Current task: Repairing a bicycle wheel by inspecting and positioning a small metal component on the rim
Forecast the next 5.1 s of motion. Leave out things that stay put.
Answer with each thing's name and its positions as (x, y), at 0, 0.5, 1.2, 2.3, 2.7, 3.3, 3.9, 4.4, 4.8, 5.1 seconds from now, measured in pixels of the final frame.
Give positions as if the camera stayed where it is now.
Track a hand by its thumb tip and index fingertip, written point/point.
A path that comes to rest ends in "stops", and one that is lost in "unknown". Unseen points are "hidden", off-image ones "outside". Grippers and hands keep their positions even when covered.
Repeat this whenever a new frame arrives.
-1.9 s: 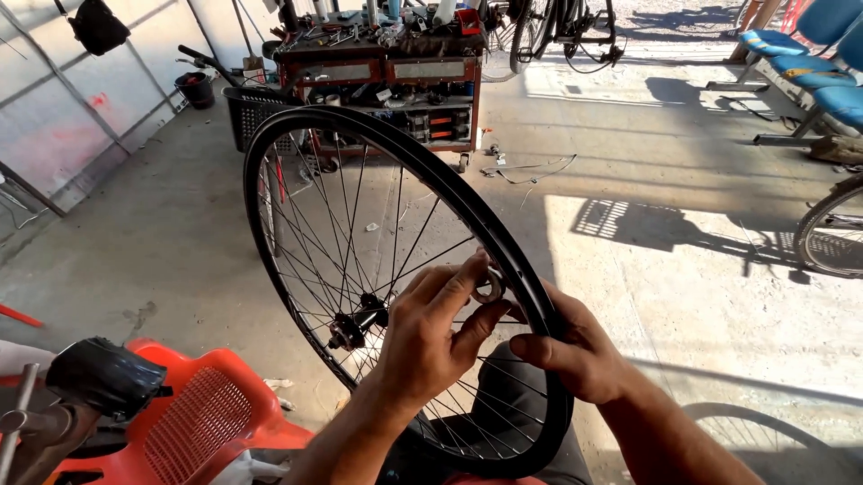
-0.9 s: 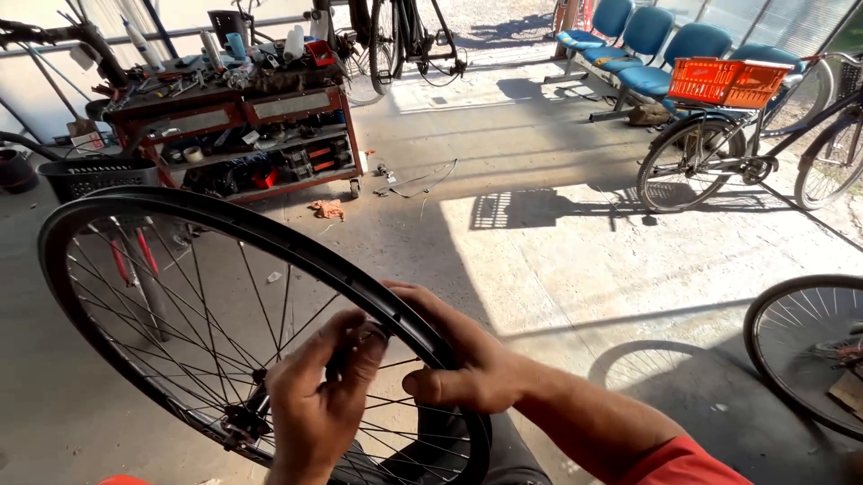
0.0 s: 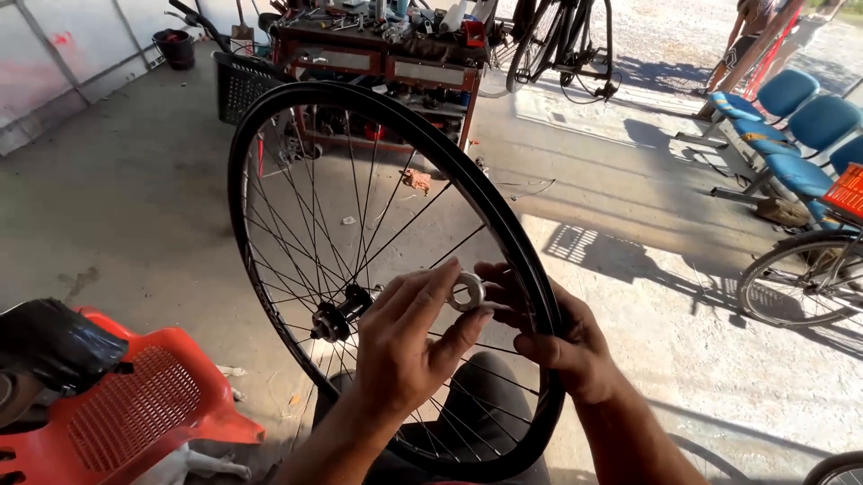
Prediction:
black spoked bicycle wheel: (361, 299) (371, 299) (379, 308) (374, 310) (383, 302) (406, 310) (400, 305) (426, 317) (371, 311) (360, 312)
round metal spoke wrench: (465, 291) (498, 286) (498, 303) (493, 277) (462, 289) (452, 299) (457, 311) (506, 303) (477, 285) (475, 295)
left hand: (486, 315)/(460, 269) (510, 310)/(498, 255) (492, 306)/(499, 285) (509, 298)/(494, 248) (479, 295)/(458, 259) (462, 324)/(464, 275) (457, 301)/(466, 301) (523, 327)/(505, 304) (501, 297)/(474, 272) (495, 315)/(482, 282)
right hand: (520, 348)/(497, 271) (524, 354)/(506, 275) (525, 369)/(503, 325) (542, 354)/(523, 268) (492, 375)/(473, 285) (490, 389)/(469, 268) (504, 381)/(477, 315) (537, 310)/(496, 240) (502, 370)/(493, 281) (519, 379)/(500, 296)

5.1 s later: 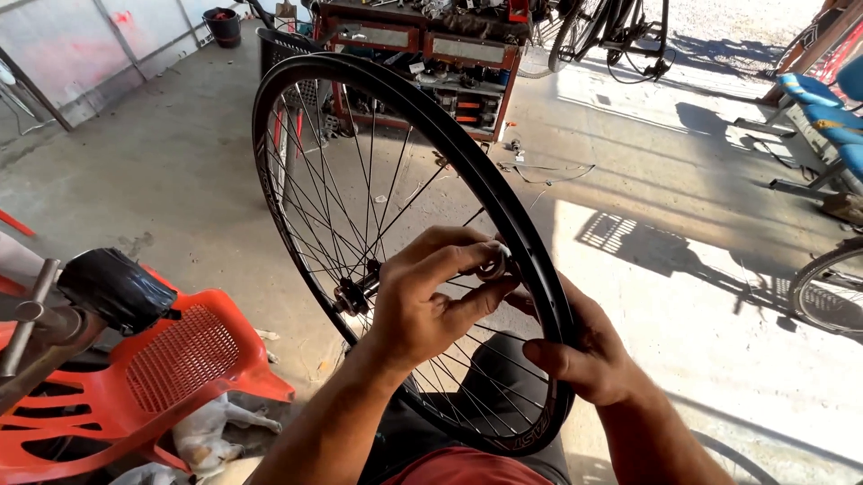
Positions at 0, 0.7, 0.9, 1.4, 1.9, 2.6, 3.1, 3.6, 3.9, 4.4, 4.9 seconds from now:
black spoked bicycle wheel: (378, 275) (382, 279) (388, 278) (375, 265) (402, 275) (390, 280) (386, 280) (407, 266) (445, 269) (486, 263) (462, 276)
round metal spoke wrench: (491, 263) (514, 278) (516, 278) (515, 307) (513, 280) (515, 263) (522, 283) (563, 282) (619, 309) (639, 308) (633, 312)
left hand: (510, 284)/(498, 250) (520, 259)/(539, 275) (526, 290)/(520, 254) (524, 292)/(532, 294) (536, 301)/(518, 246) (515, 275)/(516, 240) (537, 306)/(521, 247) (572, 302)/(561, 257) (623, 332)/(619, 281) (645, 306)/(624, 314) (630, 326)/(639, 291)
right hand: (531, 350)/(517, 268) (529, 340)/(511, 264) (536, 340)/(516, 271) (529, 360)/(530, 333) (552, 330)/(535, 243) (537, 340)/(522, 246) (558, 345)/(543, 271) (593, 341)/(573, 282) (630, 363)/(610, 302) (691, 329)/(638, 300) (679, 338)/(634, 323)

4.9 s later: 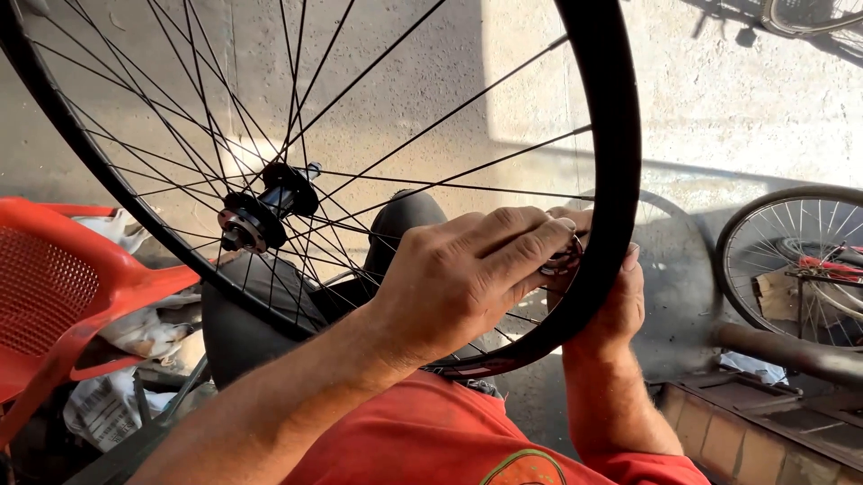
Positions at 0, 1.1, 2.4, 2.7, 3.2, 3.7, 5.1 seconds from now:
black spoked bicycle wheel: (276, 199) (224, 210) (268, 229) (282, 223) (296, 236) (251, 277) outside
round metal spoke wrench: (562, 253) (395, 278) (306, 250) (315, 247) (323, 263) (286, 314) outside
left hand: (557, 266)/(576, 222) (425, 317)/(387, 293) (340, 257)/(292, 265) (350, 254)/(305, 260) (363, 271)/(313, 279) (341, 326)/(277, 335) outside
right hand: (632, 250)/(567, 215) (546, 303)/(551, 214) (414, 249)/(433, 210) (416, 262)/(426, 215) (433, 246)/(440, 198) (436, 250)/(439, 216) outside

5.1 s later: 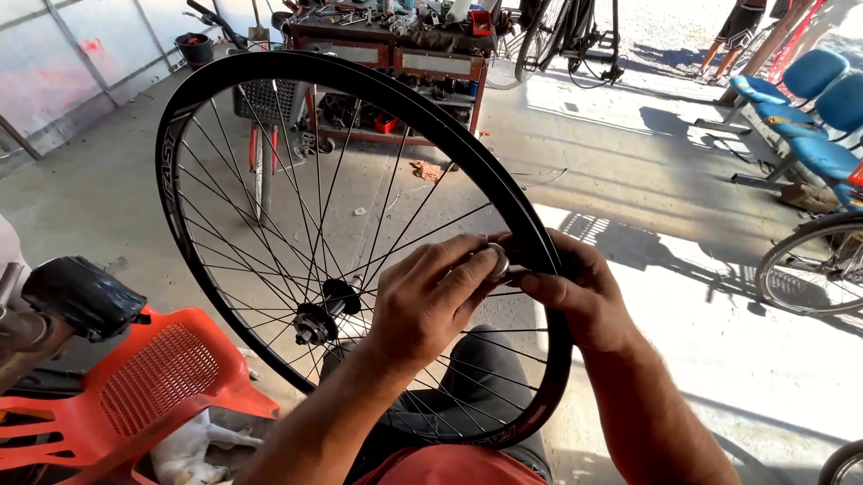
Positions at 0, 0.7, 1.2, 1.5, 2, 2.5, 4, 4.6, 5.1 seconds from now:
black spoked bicycle wheel: (337, 294) (322, 288) (320, 287) (325, 284) (332, 275) (339, 275) (332, 284) (335, 289) (338, 278)
round metal spoke wrench: (492, 260) (471, 257) (477, 255) (483, 247) (494, 245) (499, 251) (511, 250) (508, 260) (508, 267)
left hand: (498, 267)/(498, 254) (489, 269)/(480, 259) (494, 264)/(494, 242) (488, 266)/(497, 242) (493, 243)/(494, 214) (504, 270)/(497, 238) (504, 240)/(493, 245) (509, 240)/(517, 244) (526, 292)/(513, 251)
right hand: (512, 284)/(502, 234) (513, 283)/(500, 232) (507, 294)/(491, 214) (514, 294)/(497, 210) (510, 286)/(504, 247) (521, 296)/(509, 247) (534, 297)/(515, 264) (542, 298)/(538, 241) (538, 312)/(541, 241)

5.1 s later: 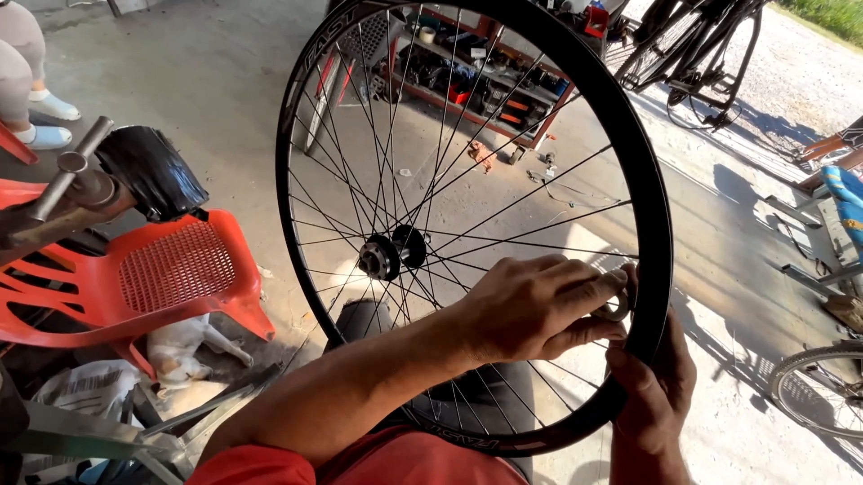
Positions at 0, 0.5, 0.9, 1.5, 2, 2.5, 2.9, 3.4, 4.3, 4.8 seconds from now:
black spoked bicycle wheel: (410, 242) (411, 241) (402, 249) (410, 244) (397, 246) (410, 245) (440, 260) (426, 256) (423, 242) (419, 244)
round metal spoke wrench: (610, 299) (585, 298) (568, 313) (540, 274) (513, 219) (526, 282) (558, 320) (509, 246) (608, 297) (608, 303)
left hand: (621, 333)/(621, 285) (604, 291)/(574, 297) (590, 346)/(573, 316) (563, 309)/(540, 289) (530, 241)/(513, 235) (548, 318)/(526, 302) (579, 355)/(554, 338) (527, 276)/(509, 266) (613, 319)/(617, 285) (610, 307)/(629, 277)
right hand: (616, 355)/(641, 281) (608, 354)/(633, 287) (610, 366)/(627, 300) (611, 359)/(634, 291) (589, 378)/(615, 314) (598, 391)/(620, 328) (696, 277)/(640, 219) (636, 371)/(614, 305) (622, 344)/(619, 267) (615, 353)/(607, 298)

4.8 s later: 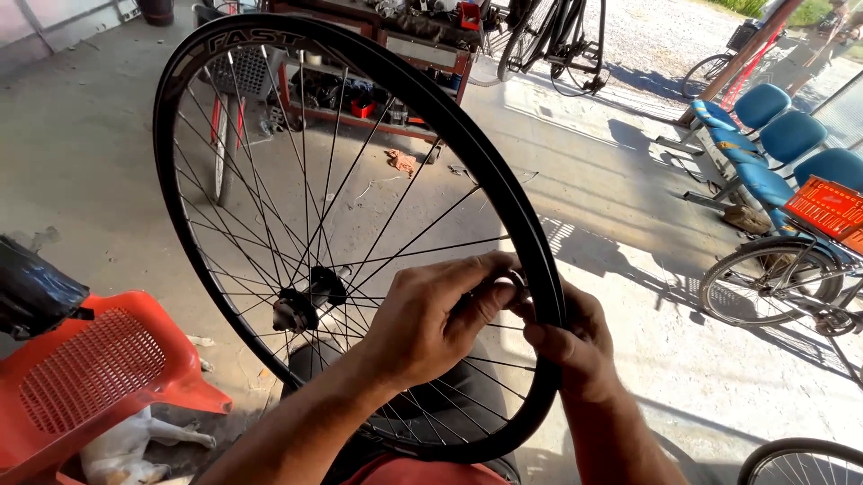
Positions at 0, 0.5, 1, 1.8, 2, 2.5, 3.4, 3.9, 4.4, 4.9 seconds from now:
black spoked bicycle wheel: (324, 280) (362, 281) (358, 288) (355, 289) (348, 293) (361, 286) (348, 282) (347, 275) (324, 270) (348, 279)
round metal spoke wrench: (510, 288) (505, 282) (495, 300) (498, 299) (487, 303) (489, 303) (487, 305) (464, 283) (456, 290) (431, 239)
left hand: (511, 292)/(522, 258) (502, 284)/(501, 296) (486, 297)/(484, 271) (492, 311)/(499, 275) (494, 287)/(497, 283) (494, 323)/(497, 276) (493, 286)/(500, 280) (478, 302)/(476, 266) (480, 305)/(458, 273) (455, 264)/(422, 218)
right hand: (533, 330)/(516, 281) (532, 337)/(506, 276) (522, 339)/(502, 295) (522, 346)/(494, 314) (522, 342)/(503, 280) (519, 350)/(494, 275) (514, 343)/(504, 285) (506, 344)/(496, 281) (501, 342)/(490, 273) (540, 308)/(508, 261)

